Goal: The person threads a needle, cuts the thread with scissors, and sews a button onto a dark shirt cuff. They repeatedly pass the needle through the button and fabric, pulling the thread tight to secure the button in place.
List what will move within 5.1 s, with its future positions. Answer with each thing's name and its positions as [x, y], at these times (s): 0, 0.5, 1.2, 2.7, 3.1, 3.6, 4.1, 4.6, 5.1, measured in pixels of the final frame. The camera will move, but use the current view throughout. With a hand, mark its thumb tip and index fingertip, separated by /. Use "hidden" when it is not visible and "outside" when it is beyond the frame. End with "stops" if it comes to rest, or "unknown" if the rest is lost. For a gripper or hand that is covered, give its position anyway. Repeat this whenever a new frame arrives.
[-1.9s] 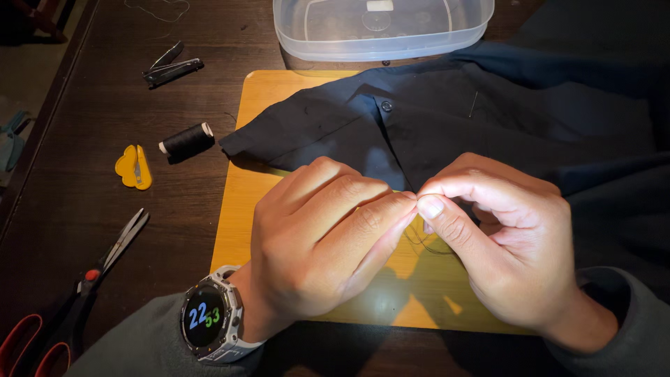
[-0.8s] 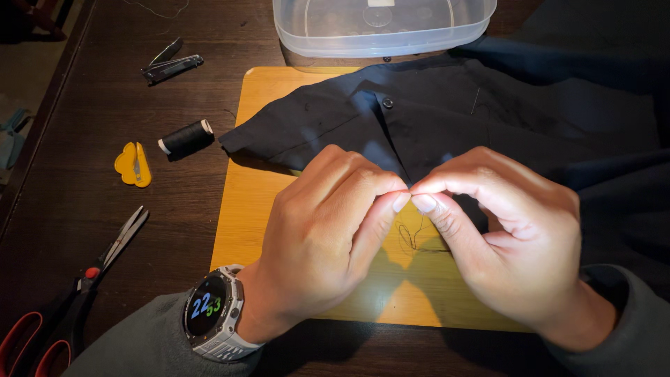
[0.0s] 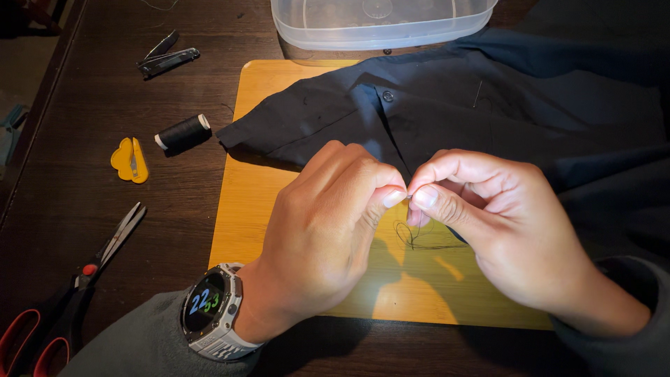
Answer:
length of black thread: [407, 231] [407, 231] [412, 234] [410, 232] [409, 230] [410, 233] [419, 230] [423, 230] [414, 239]
left hand: [399, 191]/[393, 191] [398, 193]/[393, 190] [406, 202]/[402, 200] [401, 202]/[393, 193] [390, 194]/[380, 190] [384, 191]/[372, 188] [390, 198]/[380, 169] [412, 209]/[407, 198] [410, 217]/[404, 207]
right hand: [422, 195]/[406, 202] [427, 195]/[410, 209] [434, 189]/[415, 204] [428, 198]/[402, 197] [433, 194]/[408, 187] [428, 200]/[401, 186] [427, 182]/[422, 175] [438, 187]/[441, 185] [424, 202]/[427, 200]

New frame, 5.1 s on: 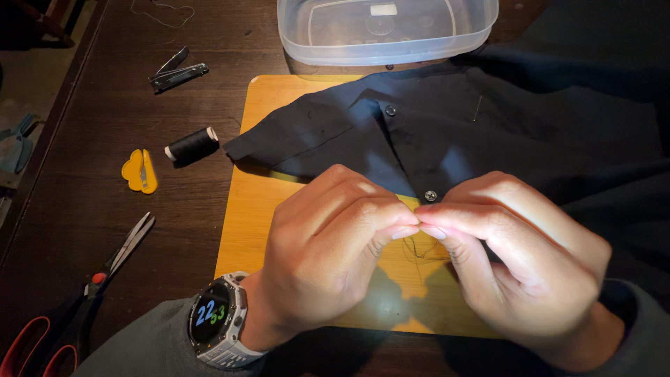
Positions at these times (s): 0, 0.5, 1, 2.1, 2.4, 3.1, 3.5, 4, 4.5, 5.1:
red and black scissors: [97, 280] [97, 280] [97, 280] [286, 351] [385, 371] [407, 369] [405, 374] [407, 368] [404, 371] [389, 365]
length of black thread: [416, 245] [412, 248] [442, 283] [377, 281] [383, 273] [395, 237] [394, 285] [395, 286] [397, 290] [388, 287]
left hand: [412, 223]/[406, 214] [375, 215]/[390, 207] [228, 168]/[200, 134] outside outside outside outside outside/[411, 375] outside/[409, 375] [383, 368]/outside
right hand: [426, 210]/[429, 208] [434, 212]/[438, 209] [454, 231]/[461, 235] [385, 281]/[386, 274] [393, 271]/[391, 263] [409, 277]/[403, 276] [406, 284]/[398, 283] [402, 288]/[399, 287] [405, 287]/[401, 286] [402, 284]/[391, 285]

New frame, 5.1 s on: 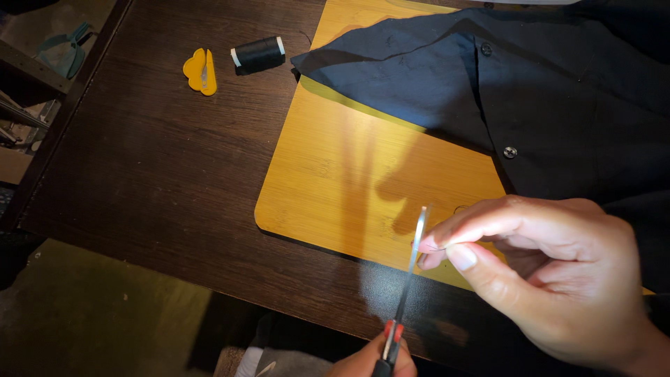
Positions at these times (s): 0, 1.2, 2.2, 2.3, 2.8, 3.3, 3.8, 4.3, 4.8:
red and black scissors: [394, 331] [407, 342] [404, 340] [403, 337] [397, 332] [396, 330] [308, 284] [424, 174] [336, 161]
length of black thread: [440, 249] [464, 216] [460, 216] [458, 219] hidden hidden hidden [431, 228] [434, 230]
left hand: [387, 332]/outside [406, 376]/[407, 344] [405, 363]/[411, 342] [406, 365]/[409, 338] outside outside [368, 341]/[351, 322] [434, 225]/[417, 221] [358, 208]/[344, 201]
right hand: [458, 249]/[444, 248] [449, 265]/[456, 260] [467, 271]/[448, 271] [467, 272]/[445, 269] [449, 282]/[434, 262] [442, 272]/[425, 249] [450, 263]/[430, 240] [453, 239]/[480, 193] [452, 232]/[478, 186]

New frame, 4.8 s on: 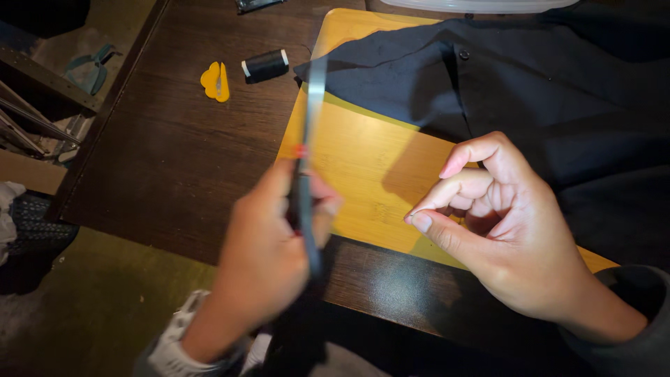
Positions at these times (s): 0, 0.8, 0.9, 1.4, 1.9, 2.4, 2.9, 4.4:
red and black scissors: [303, 154] [373, 160] [369, 158] [342, 160] [141, 166] [162, 180] [121, 256] [121, 256]
length of black thread: [407, 219] [406, 204] [403, 200] [409, 204] [445, 246] [451, 254] [480, 239] [470, 110]
left hand: [340, 201]/[328, 195] [402, 211]/[387, 203] [401, 210]/[386, 203] [376, 198]/[362, 187] [187, 232]/[159, 186] [161, 231]/[147, 184] [442, 235]/[448, 154] [383, 103]/[378, 99]
right hand: [424, 221]/[442, 179] [413, 219]/[403, 203] [411, 214]/[399, 205] [421, 212]/[416, 212] [432, 214]/[423, 206] [453, 200]/[444, 195] [474, 174]/[471, 168] [620, 100]/[592, 107]

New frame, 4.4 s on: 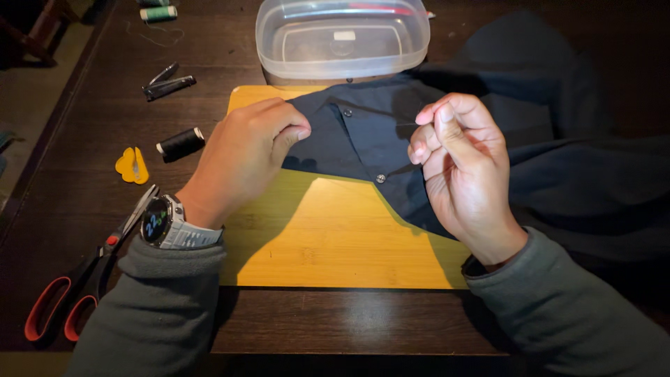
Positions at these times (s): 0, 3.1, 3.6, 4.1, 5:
right hand: [451, 107]/[437, 114] [501, 103]/[494, 118] unknown

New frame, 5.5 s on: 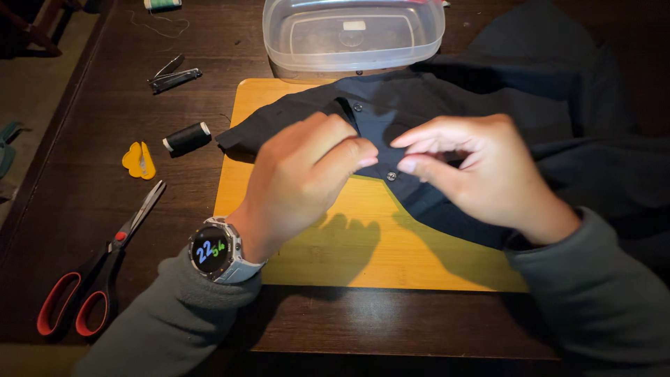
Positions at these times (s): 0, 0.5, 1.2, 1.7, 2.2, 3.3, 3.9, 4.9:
length of black thread: hidden [350, 115] [348, 239] [348, 254] [340, 248] [363, 225] [421, 237] [399, 218]
sewing needle: hidden [256, 75] hidden hidden hidden [309, 107] [439, 185] [405, 132]
dark shirt: [523, 131] [523, 131] [523, 131] [523, 131] [523, 131] [523, 131] [498, 145] [452, 114]
left hand: [366, 163]/[366, 156] [246, 69]/[247, 62] [99, 64]/[87, 55] [214, 110]/[230, 95] [273, 127]/[276, 115] [321, 148]/[322, 136] [416, 211]/[422, 203] [408, 169]/[405, 161]
right hand: [405, 164]/[397, 144] [450, 171]/[446, 145] [480, 324]/[477, 299] [467, 220]/[464, 189] [361, 56]/[350, 47] [515, 152]/[505, 150] [506, 226]/[496, 227] [461, 189]/[463, 154]

